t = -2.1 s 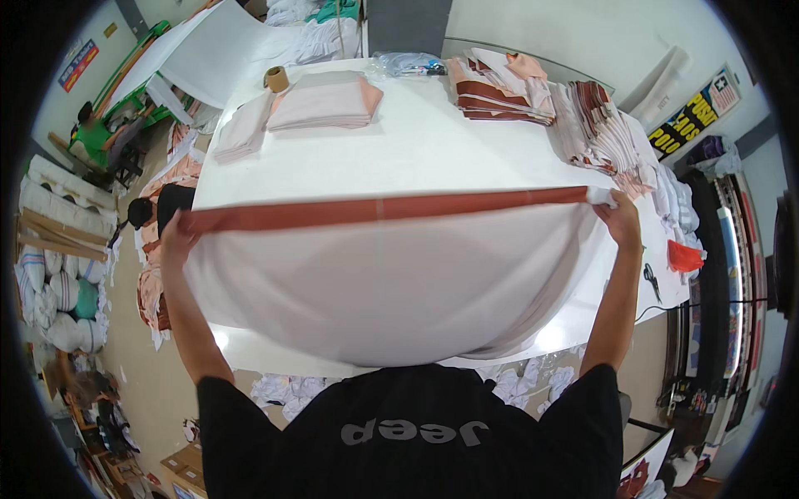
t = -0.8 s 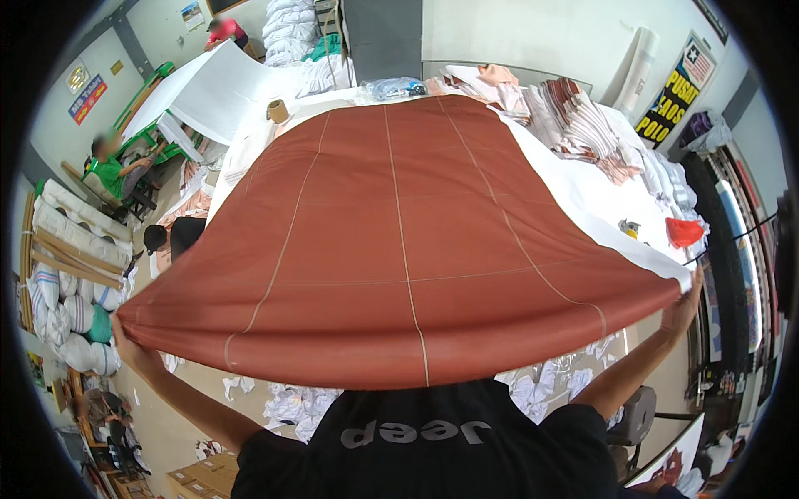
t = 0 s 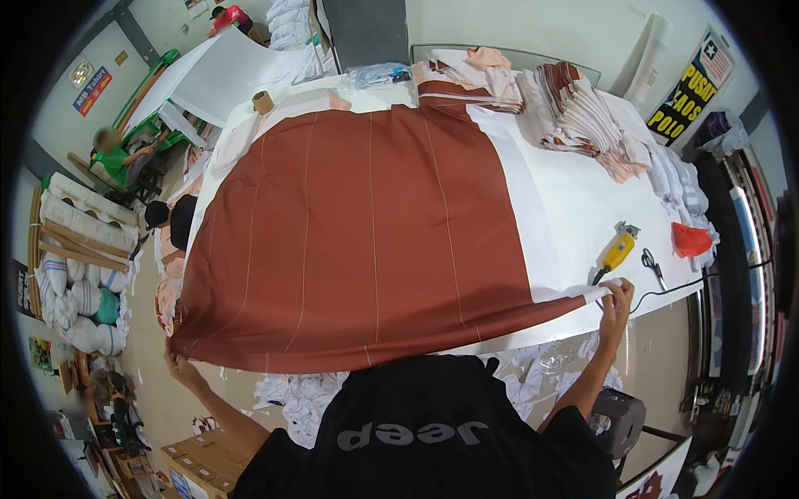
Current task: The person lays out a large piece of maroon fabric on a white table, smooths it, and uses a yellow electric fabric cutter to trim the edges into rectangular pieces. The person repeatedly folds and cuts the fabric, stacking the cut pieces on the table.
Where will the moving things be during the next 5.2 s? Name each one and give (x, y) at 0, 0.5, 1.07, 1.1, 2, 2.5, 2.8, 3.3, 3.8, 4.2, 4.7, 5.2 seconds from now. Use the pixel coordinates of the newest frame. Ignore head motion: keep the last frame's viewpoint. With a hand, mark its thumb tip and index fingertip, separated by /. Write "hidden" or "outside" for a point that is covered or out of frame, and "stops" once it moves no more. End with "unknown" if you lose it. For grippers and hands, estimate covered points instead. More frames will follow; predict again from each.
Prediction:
large maroon fabric with pale reverse: (362, 237) (376, 268) (372, 293) (372, 293) (386, 252) (384, 245) (385, 248) (383, 246) (397, 232) (399, 226) (401, 220) (396, 225)
left hand: (180, 351)/(169, 336) (136, 384)/(129, 373) (90, 348)/(85, 341) (89, 341)/(85, 334) (202, 201)/(199, 205) (210, 188)/(206, 191) (207, 190)/(203, 194) (215, 191)/(210, 190) (386, 265)/(381, 245) (445, 296)/(446, 274) (428, 302)/(422, 286) (428, 289)/(426, 276)
right hand: (605, 295)/(602, 284) (659, 316)/(656, 309) (708, 333)/(711, 326) (707, 326)/(710, 318) (520, 151)/(522, 155) (510, 142)/(518, 147) (505, 140)/(515, 147) (502, 138)/(509, 140) (424, 234)/(431, 211) (526, 242)/(537, 229) (540, 274)/(548, 263) (498, 266)/(501, 251)

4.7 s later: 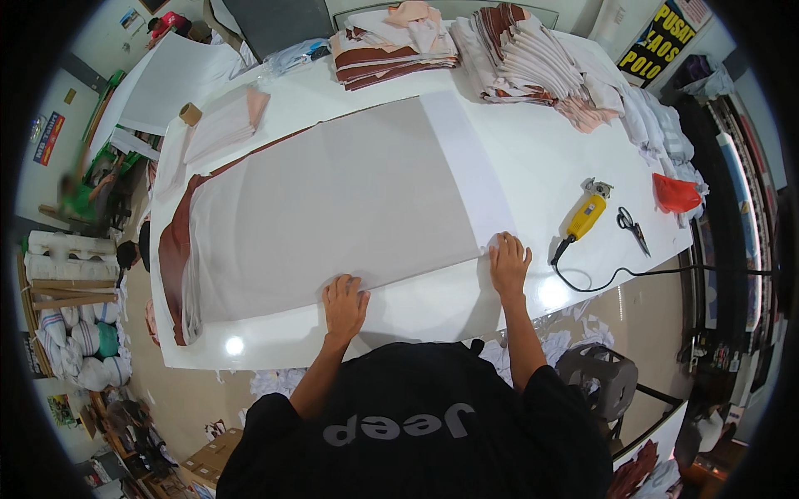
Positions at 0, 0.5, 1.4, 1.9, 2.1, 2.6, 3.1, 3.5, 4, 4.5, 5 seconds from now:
yellow electric fabric cutter: (587, 216) (587, 216) (587, 216) (587, 216) (587, 216) (587, 216) (587, 216) (587, 216) (578, 238) (510, 321) (502, 302)
left hand: (367, 295)/(358, 279) (364, 283)/(359, 269) (445, 249)/(447, 235) (465, 259)/(471, 237) (464, 259)/(471, 238) (467, 262)/(472, 240) (476, 271)/(482, 251) (475, 291)/(484, 273) (422, 296)/(424, 274) (378, 288)/(376, 271) (379, 285)/(376, 269)
right hand: (493, 248)/(501, 235) (439, 247)/(442, 229) (434, 123)/(438, 112) (460, 108)/(463, 100) (460, 104)/(462, 103) (461, 101)/(465, 101) (466, 108)/(469, 103) (572, 181)/(592, 178) (574, 234)/(570, 239) (508, 348)/(529, 310) (504, 328)/(516, 288)

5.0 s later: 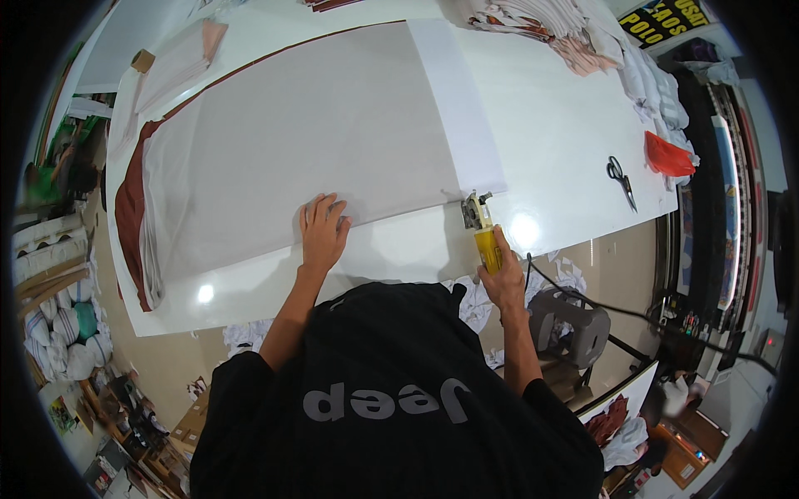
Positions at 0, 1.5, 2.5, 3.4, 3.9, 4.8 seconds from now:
large maroon fabric with pale reverse: (297, 143) (293, 161) (293, 177) (283, 152) (283, 152) (267, 149)
yellow electric fabric cutter: (484, 242) (447, 114) (403, 9) (568, 152) (559, 144) (548, 185)
narrow white fabric strip: hidden (387, 26) (387, 26) (462, 87) hidden hidden
left hand: (346, 220)/(343, 203) (348, 222)/(346, 208) (348, 229)/(347, 215) (489, 207)/(488, 203) (393, 247)/(391, 227) (197, 235)/(203, 225)
right hand: (484, 270)/(499, 227) (465, 156)/(474, 112) (426, 46)/(429, 10) (561, 154)/(574, 141) (535, 146)/(551, 136) (312, 194)/(310, 185)

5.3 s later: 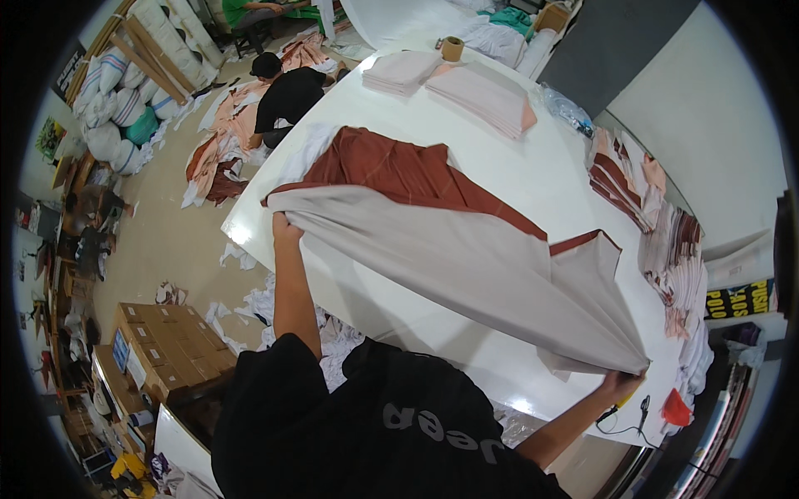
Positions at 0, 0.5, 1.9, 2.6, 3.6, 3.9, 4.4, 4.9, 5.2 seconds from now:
large maroon fabric with pale reverse: (456, 249) (521, 286) (543, 274) (540, 290) (542, 273) (549, 260) (547, 251) (545, 252) (539, 259)
left hand: (280, 196)/(293, 187) (342, 137)/(348, 140) (435, 287)/(429, 292) (456, 211)/(452, 210) (407, 200)/(400, 196) (436, 159)/(426, 162) (457, 138)/(449, 137) (460, 140)/(453, 139) (457, 148)/(444, 133)
right hand: (640, 362)/(640, 347) (700, 335)/(695, 327) (680, 371)/(675, 371) (615, 288)/(620, 279) (573, 247)/(575, 244) (590, 238)/(592, 237) (591, 217)/(592, 218) (593, 219)/(595, 220) (591, 225)/(597, 218)

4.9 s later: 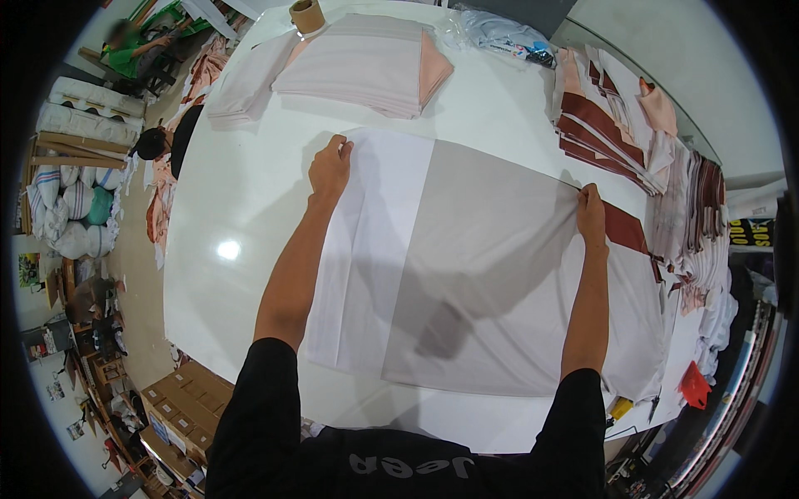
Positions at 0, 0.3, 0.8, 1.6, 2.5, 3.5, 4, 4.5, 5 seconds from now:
large maroon fabric with pale reverse: (506, 272) (503, 271) (514, 279) (529, 284) (529, 305) (533, 311) (528, 318) (525, 316) (528, 312)
yellow electric fabric cutter: (621, 407) (621, 407) (621, 407) (621, 407) (615, 409) (576, 457) (376, 446) (366, 443) (369, 430)
left hand: (350, 143)/(343, 142) (345, 161)/(324, 144) (307, 342)/(289, 337) (326, 338)/(329, 340) (293, 352)/(293, 357) (289, 336)/(287, 333) (354, 354)/(356, 340) (357, 364)/(360, 345) (358, 365)/(360, 345)
right hand: (581, 192)/(584, 192) (577, 208)/(585, 197) (578, 373)/(564, 382) (577, 368)/(572, 369) (608, 404)/(616, 412) (554, 459)/(567, 455) (379, 451)/(409, 437) (367, 450)/(394, 435) (374, 437)/(402, 420)

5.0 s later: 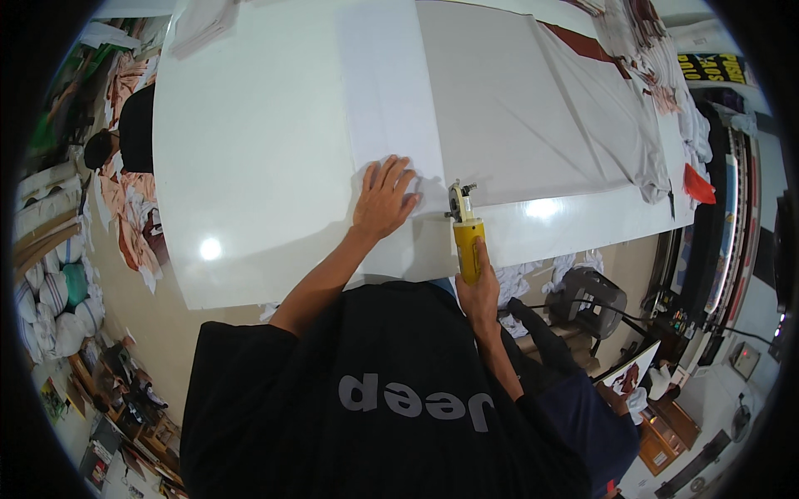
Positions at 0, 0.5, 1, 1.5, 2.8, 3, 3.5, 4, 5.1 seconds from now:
yellow electric fabric cutter: (468, 240) (465, 185) (456, 116) (444, 44) (632, 188) (642, 217) (602, 247) (551, 251) (549, 211)
left hand: (416, 197)/(411, 173) (418, 198)/(412, 173) (420, 198)/(415, 173) (421, 198)/(416, 177) (399, 201)/(382, 184) (407, 169)/(382, 157) (470, 165)/(461, 139) (495, 174)/(490, 145) (499, 177)/(492, 146)
right hand: (461, 278)/(482, 239) (463, 230)/(480, 184) (457, 161)/(472, 109) (447, 80)/(461, 35) (613, 197)/(629, 188) (625, 218)/(639, 220) (579, 269)/(599, 247) (533, 283)/(550, 252) (537, 243)/(553, 209)

